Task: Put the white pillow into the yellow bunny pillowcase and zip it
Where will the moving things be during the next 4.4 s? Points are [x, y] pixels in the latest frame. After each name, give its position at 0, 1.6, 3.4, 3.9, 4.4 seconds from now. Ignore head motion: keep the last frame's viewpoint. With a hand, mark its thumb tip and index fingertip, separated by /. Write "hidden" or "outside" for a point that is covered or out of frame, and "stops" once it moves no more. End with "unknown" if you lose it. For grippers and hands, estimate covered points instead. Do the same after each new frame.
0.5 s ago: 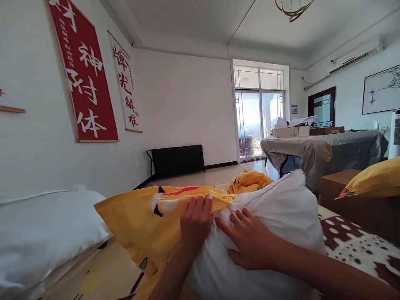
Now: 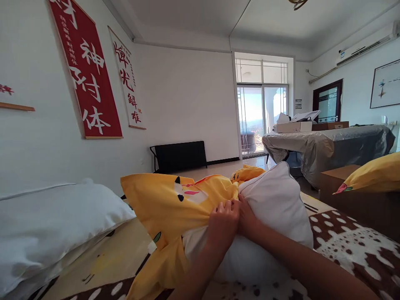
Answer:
white pillow: [262, 225] [258, 231] [236, 228] [212, 229] [200, 233]
yellow bunny pillowcase: [175, 212] [196, 204] [204, 196] [204, 196] [202, 198]
left hand: [231, 208]/[233, 205] [236, 206]/[232, 202] [206, 214]/[203, 210] [182, 229]/[184, 219] [181, 224]/[182, 200]
right hand: [230, 200]/[225, 214] [258, 192]/[254, 191] [253, 197]/[253, 202] [236, 214]/[240, 213] [220, 209]/[216, 214]

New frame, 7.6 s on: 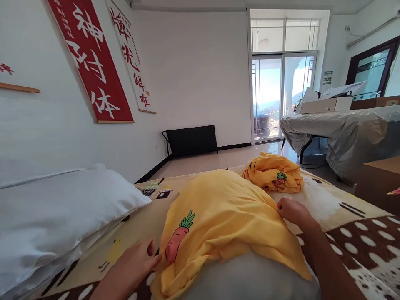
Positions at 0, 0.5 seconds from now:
yellow bunny pillowcase: [225, 223] [221, 215]
right hand: [280, 210]/[282, 213] [249, 225]/[250, 231]

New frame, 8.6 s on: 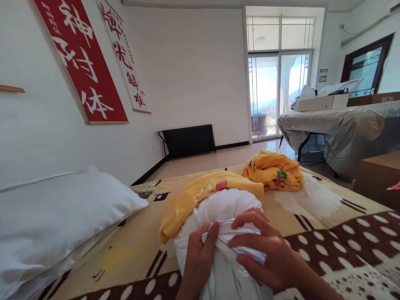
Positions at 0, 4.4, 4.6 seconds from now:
white pillow: [225, 229] [239, 254] [236, 258]
right hand: [233, 262]/[224, 253] [230, 260]/[235, 272] [228, 243]/[225, 251]

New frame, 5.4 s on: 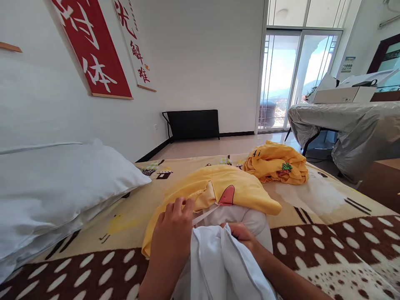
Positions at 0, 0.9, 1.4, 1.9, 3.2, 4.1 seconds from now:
white pillow: [228, 246] [226, 248] [232, 241] [220, 236] [225, 220] [228, 221]
yellow bunny pillowcase: [209, 192] [203, 191] [204, 191] [208, 186] [208, 177] [211, 179]
left hand: [185, 222]/[192, 205] [204, 206]/[207, 209] [223, 233]/[218, 213] [195, 206]/[195, 205] [201, 204]/[201, 197] [200, 208]/[202, 204]

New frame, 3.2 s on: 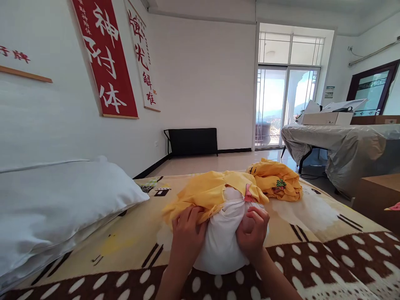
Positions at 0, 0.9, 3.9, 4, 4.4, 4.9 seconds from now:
white pillow: [224, 233] [226, 235] [215, 243] [213, 233] [223, 226] [226, 224]
yellow bunny pillowcase: [209, 192] [211, 194] hidden hidden [187, 196] [188, 201]
right hand: [246, 218]/[245, 213] [236, 215]/[243, 190] [233, 214]/[229, 204] [235, 211]/[232, 203] [246, 219]/[249, 209] [246, 215]/[244, 202]

